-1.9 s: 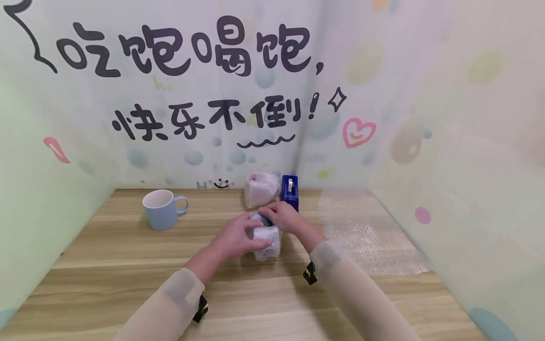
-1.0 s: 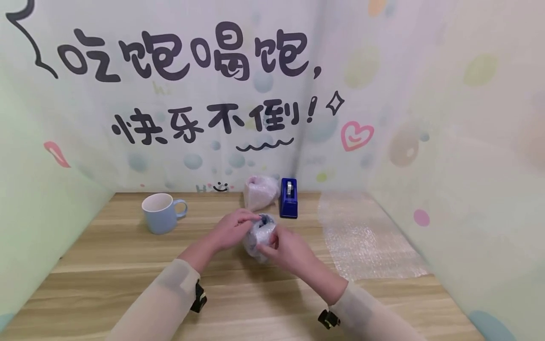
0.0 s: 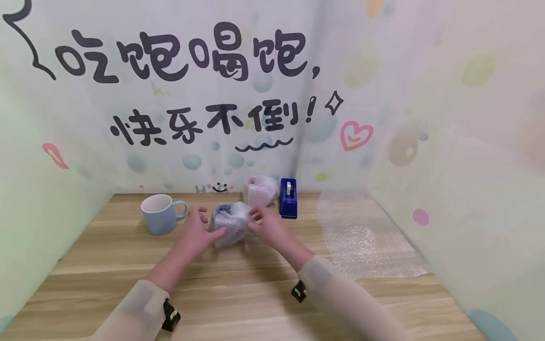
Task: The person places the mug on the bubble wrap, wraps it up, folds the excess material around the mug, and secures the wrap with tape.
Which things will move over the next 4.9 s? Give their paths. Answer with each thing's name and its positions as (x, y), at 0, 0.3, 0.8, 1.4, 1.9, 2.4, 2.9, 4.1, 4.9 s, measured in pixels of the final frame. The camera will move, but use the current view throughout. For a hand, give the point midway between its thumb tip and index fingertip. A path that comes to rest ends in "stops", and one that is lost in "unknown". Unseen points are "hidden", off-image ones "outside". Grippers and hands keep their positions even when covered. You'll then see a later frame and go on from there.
dark mug wrapped in bubble wrap: (231, 224) (222, 205) (225, 193) stops
clear bubble wrap sheet: (366, 237) (366, 237) (366, 237) (366, 237) (369, 237) (368, 234) (333, 200) (258, 273) (257, 273)
left hand: (217, 218) (210, 209) (217, 199) (221, 210) (218, 233) (215, 239) (210, 230) (224, 271) (156, 207)
right hand: (248, 219) (236, 204) (234, 198) (261, 210) (337, 242) (347, 234) (332, 210) (288, 274) (288, 275)

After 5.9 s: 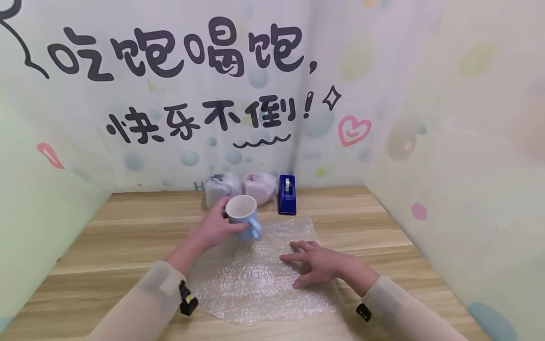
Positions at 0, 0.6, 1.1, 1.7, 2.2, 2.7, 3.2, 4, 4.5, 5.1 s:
light blue mug: (243, 217) (263, 233) (264, 236) stops
clear bubble wrap sheet: (255, 270) (255, 270) (255, 270) (259, 270) (260, 269) (257, 271) (253, 270) (269, 271) (272, 271) (277, 268)
left hand: (240, 212) (263, 228) (264, 230) (264, 233) (263, 233) (263, 233) (192, 227) (256, 219) (259, 235) (262, 238)
right hand: (287, 271) (287, 270) (287, 270) (308, 226) (295, 216) (270, 233) stops

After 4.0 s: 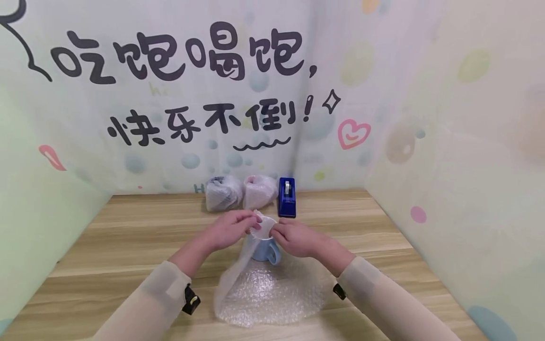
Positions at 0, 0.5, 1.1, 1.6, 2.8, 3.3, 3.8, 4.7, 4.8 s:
clear bubble wrap sheet: (269, 274) (272, 273) (276, 270) (274, 269) (268, 243) (266, 244) (266, 244) (271, 243) (270, 243)
left hand: (256, 221) (259, 237) (261, 240) (261, 240) (260, 217) (257, 224) (254, 236) (262, 240) (260, 239)

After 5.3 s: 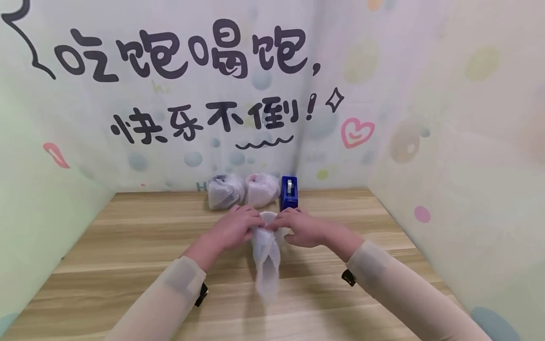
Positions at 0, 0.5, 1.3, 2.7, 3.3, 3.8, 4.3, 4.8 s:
clear bubble wrap sheet: (267, 250) (266, 250) (268, 238) stops
left hand: (257, 229) (267, 233) (263, 231) (259, 223) (265, 233) stops
right hand: (276, 232) (271, 233) (271, 235) (270, 222) (269, 236) (268, 238) (292, 196) (292, 194)

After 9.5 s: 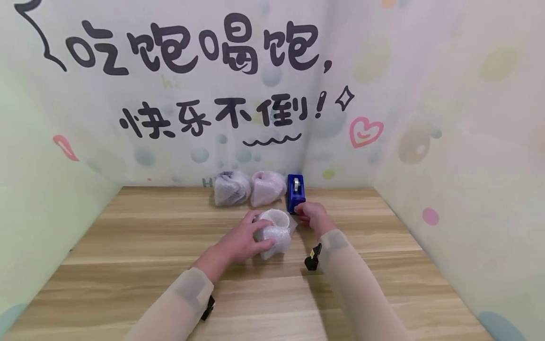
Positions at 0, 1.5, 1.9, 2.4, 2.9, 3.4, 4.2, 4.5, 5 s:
strip of clear tape: hidden hidden hidden (300, 201) (298, 203) (278, 205) (275, 214) (274, 214) (279, 209)
right hand: (295, 210) (296, 206) (296, 212) (300, 198) (298, 197) (276, 197) (271, 199) (271, 204) (275, 204)

